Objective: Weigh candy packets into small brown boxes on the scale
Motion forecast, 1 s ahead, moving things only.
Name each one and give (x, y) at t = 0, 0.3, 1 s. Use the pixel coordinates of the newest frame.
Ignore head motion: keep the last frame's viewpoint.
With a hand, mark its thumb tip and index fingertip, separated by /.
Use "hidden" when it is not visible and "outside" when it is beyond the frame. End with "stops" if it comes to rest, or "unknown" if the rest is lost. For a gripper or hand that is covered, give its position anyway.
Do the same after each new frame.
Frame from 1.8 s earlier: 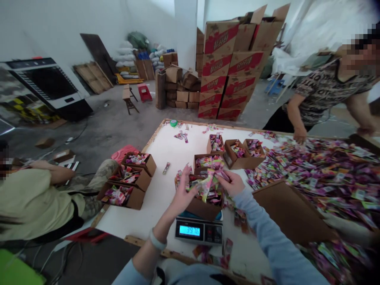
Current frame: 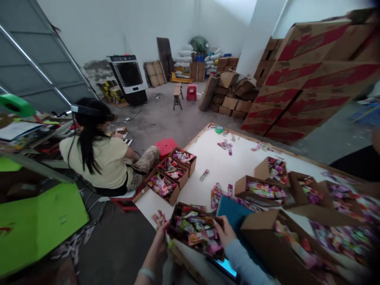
small brown box of candy packets: (195, 234) (156, 221) (155, 191)
handful of colorful candy packets: (159, 219) (159, 219) (140, 194)
left hand: (166, 219)/(167, 216) (140, 207)/(140, 206) (149, 191)/(148, 193)
right hand: (215, 220)/(215, 220) (174, 213)/(173, 212) (201, 216)/(201, 207)

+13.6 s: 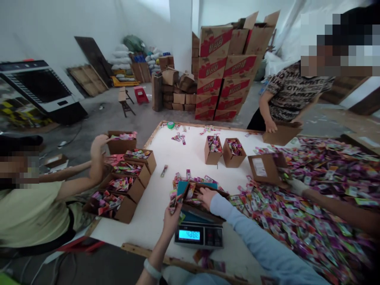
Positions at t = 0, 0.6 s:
handful of colorful candy packets: (176, 199) (174, 191)
left hand: (183, 201)/(182, 197) (182, 192)/(181, 190)
right hand: (203, 203)/(197, 199) (197, 192)/(190, 186)

